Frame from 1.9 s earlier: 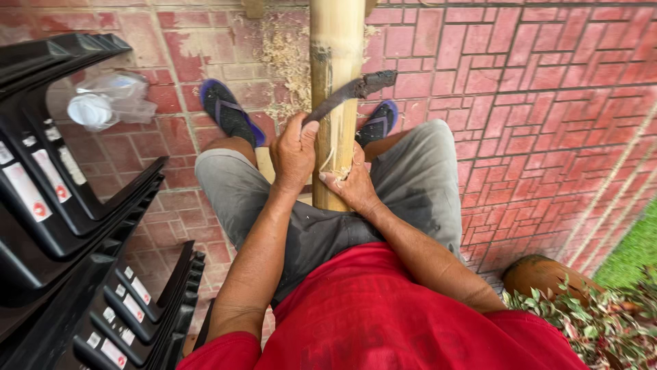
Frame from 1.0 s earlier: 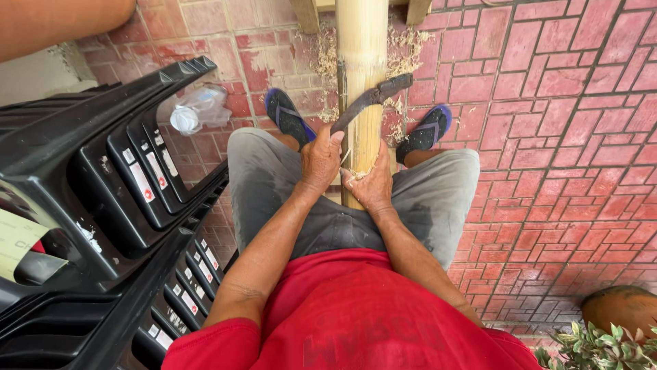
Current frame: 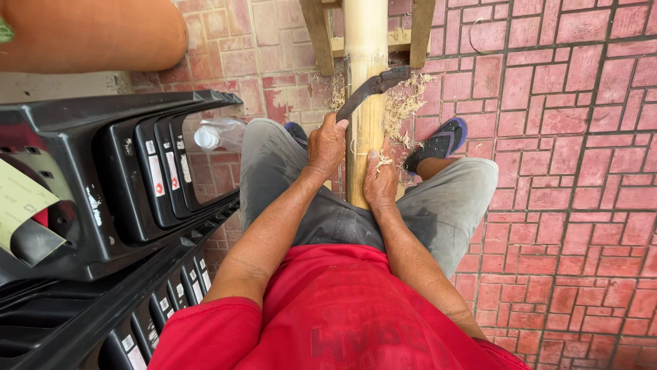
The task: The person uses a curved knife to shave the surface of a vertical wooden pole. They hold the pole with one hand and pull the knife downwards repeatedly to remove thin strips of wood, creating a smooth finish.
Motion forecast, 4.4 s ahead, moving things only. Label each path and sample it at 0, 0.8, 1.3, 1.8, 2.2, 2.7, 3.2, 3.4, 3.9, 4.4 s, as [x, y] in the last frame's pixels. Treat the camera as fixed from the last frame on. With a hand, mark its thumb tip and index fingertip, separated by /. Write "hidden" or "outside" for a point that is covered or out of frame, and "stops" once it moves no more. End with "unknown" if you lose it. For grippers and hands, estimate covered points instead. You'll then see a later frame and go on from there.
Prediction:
dark curved knife: [368, 88] [379, 103] [370, 67] [369, 53] [373, 53] [372, 56] [375, 40] [377, 93] [373, 45] [372, 31]
left hand: [345, 124]/[338, 119] [349, 125]/[343, 121] [348, 83]/[339, 94] [348, 58]/[338, 64] [352, 66]/[342, 73] [356, 53]/[345, 61] [354, 55]/[344, 70] [352, 104]/[341, 109] [351, 50]/[339, 63] [350, 59]/[339, 69]
right hand: [374, 154]/[387, 139] [411, 144]/[437, 140] [387, 57]/[394, 53] [388, 39]/[398, 30] [392, 44]/[399, 37] [394, 34]/[401, 26] [397, 41]/[405, 34] [396, 90]/[405, 79] [389, 36]/[401, 30] [390, 42]/[401, 33]

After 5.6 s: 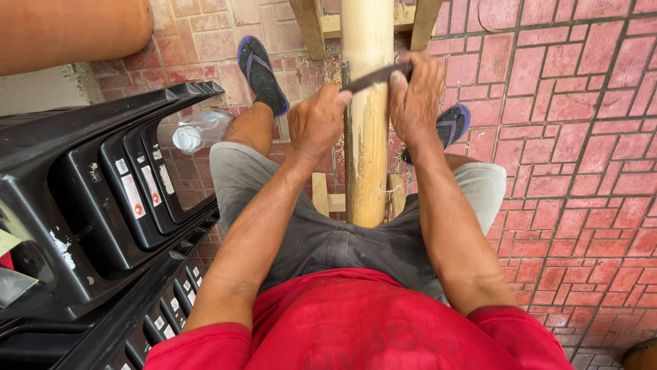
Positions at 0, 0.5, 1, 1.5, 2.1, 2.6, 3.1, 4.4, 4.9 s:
dark curved knife: [374, 77] [372, 37] [374, 44] [374, 63] [364, 45] [365, 43] [366, 93] [367, 65] [367, 60]
left hand: [347, 90]/[336, 102] [343, 64]/[329, 76] [347, 70]/[334, 82] [343, 73]/[336, 82] [337, 68]/[328, 78] [336, 76]/[328, 83] [341, 100]/[331, 104] [344, 71]/[332, 74] [346, 74]/[332, 80]
right hand: [398, 68]/[407, 57] [395, 42]/[407, 29] [392, 49]/[405, 38] [391, 47]/[406, 36] [388, 51]/[400, 37] [384, 56]/[399, 43] [388, 83]/[404, 70] [388, 48]/[404, 34] [389, 55]/[405, 40]

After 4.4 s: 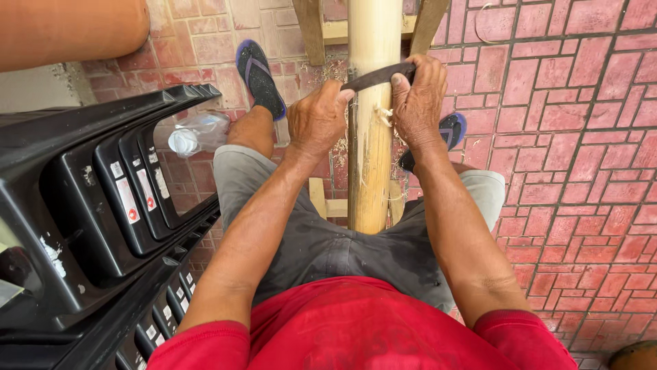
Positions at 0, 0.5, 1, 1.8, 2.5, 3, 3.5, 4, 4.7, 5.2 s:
dark curved knife: [375, 77] [375, 72] [374, 110] [382, 61] [379, 84] [376, 61] [383, 76] [375, 154] [371, 115] [377, 88]
left hand: [352, 82]/[340, 84] [354, 85]/[339, 91] [352, 117]/[341, 119] [355, 79]/[343, 89] [365, 82]/[349, 87] [353, 81]/[338, 85] [358, 97]/[344, 103] [355, 165]/[340, 169] [350, 123]/[337, 126] [356, 109]/[344, 115]
right hand: [396, 61]/[412, 47] [397, 68]/[412, 53] [397, 95]/[412, 78] [400, 66]/[410, 54] [404, 63]/[411, 54] [398, 66]/[410, 53] [406, 85]/[418, 69] [396, 155]/[410, 141] [390, 113]/[408, 97] [394, 90]/[407, 75]

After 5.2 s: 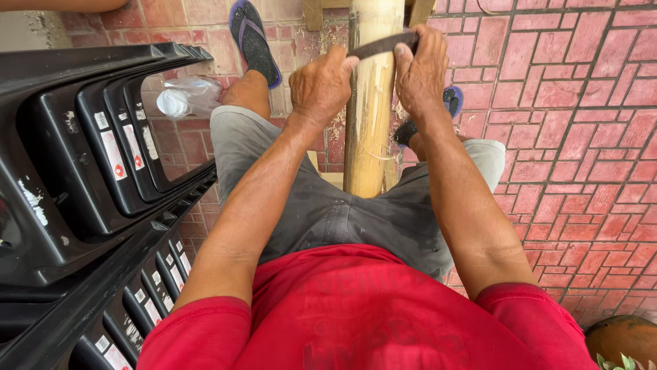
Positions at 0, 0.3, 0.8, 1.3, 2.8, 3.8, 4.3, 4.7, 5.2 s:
dark curved knife: [380, 45] [375, 109] [382, 55] [388, 40] [382, 38] [369, 92] [361, 133] [354, 182] [357, 186]
left hand: [357, 67]/[344, 75] [352, 120]/[338, 125] [354, 66]/[341, 77] [361, 49]/[344, 51] [358, 44]/[342, 50] [346, 109]/[331, 110] [339, 147]/[324, 148] [336, 193]/[325, 190] [337, 195]/[324, 196]
right hand: [397, 49]/[412, 33] [394, 109]/[409, 92] [404, 57]/[418, 41] [406, 41]/[426, 25] [401, 38]/[419, 19] [385, 99]/[405, 79] [378, 138]/[397, 119] [372, 187]/[385, 169] [373, 193]/[386, 179]

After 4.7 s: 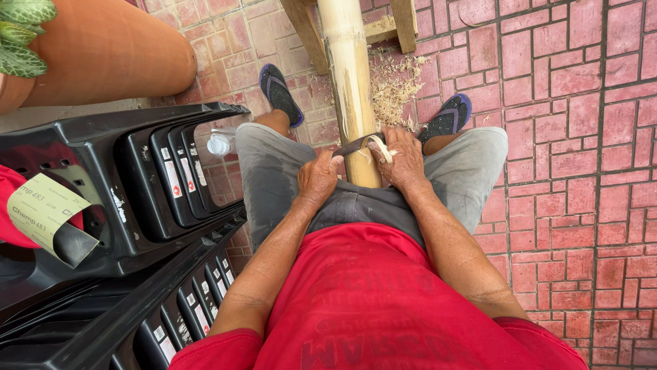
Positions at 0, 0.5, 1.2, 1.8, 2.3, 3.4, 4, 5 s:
dark curved knife: [355, 145] [360, 151] [350, 34] [351, 35] [346, 23] [349, 27] [361, 114] [360, 118]
left hand: [340, 157]/[332, 157] [343, 160]/[333, 166] [331, 48]/[324, 63] [336, 49]/[327, 59] [330, 32]/[322, 45] [334, 36]/[324, 43] [342, 122]/[331, 130] [341, 119]/[333, 125]
right hand: [371, 146]/[382, 131] [374, 154]/[387, 143] [365, 32]/[375, 19] [364, 34]/[375, 20] [363, 20]/[373, 6] [369, 27]/[380, 11] [375, 114]/[387, 99] [369, 112]/[385, 98]

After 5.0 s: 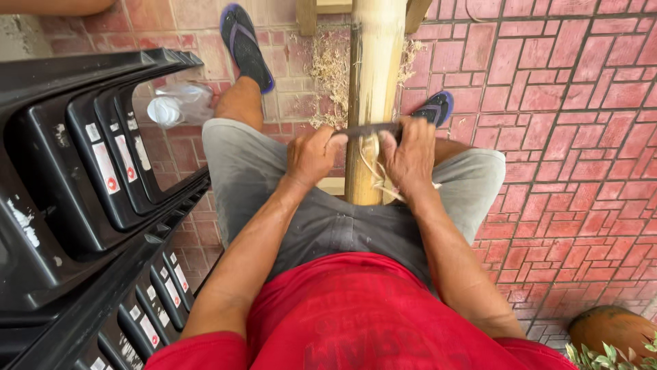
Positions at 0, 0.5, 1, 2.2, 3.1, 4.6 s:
dark curved knife: [365, 129] [385, 3] [378, 11] [365, 111] [366, 106] [376, 49]
left hand: [343, 126]/[330, 130] [361, 12]/[342, 20] [354, 23]/[338, 32] [341, 114]/[327, 124] [346, 113]/[330, 116] [353, 56]/[336, 62]
right hand: [379, 125]/[398, 111] [407, 6]/outside [399, 15]/[419, 0] [381, 110]/[399, 100] [382, 110]/[403, 97] [404, 52]/[416, 35]

